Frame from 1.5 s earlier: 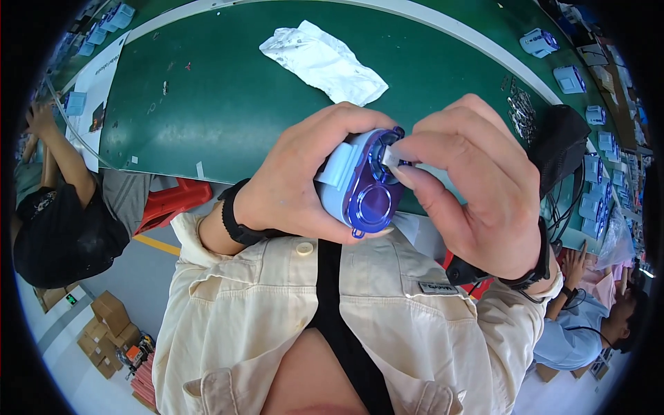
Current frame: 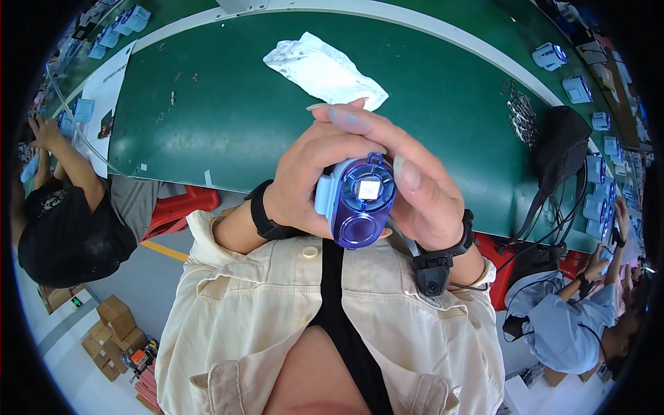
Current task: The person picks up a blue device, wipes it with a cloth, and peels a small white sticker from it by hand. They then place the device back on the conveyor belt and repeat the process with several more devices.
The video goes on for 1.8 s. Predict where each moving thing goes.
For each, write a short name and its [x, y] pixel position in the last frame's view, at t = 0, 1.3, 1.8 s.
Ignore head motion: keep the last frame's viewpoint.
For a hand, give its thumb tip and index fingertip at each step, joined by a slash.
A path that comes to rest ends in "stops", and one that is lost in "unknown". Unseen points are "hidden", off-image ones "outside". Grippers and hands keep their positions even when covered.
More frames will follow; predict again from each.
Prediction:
light blue device with purple top: [358, 199] [351, 182] [466, 8]
left hand: [378, 229]/[373, 145] [372, 219]/[356, 132] [344, 101]/[282, 41]

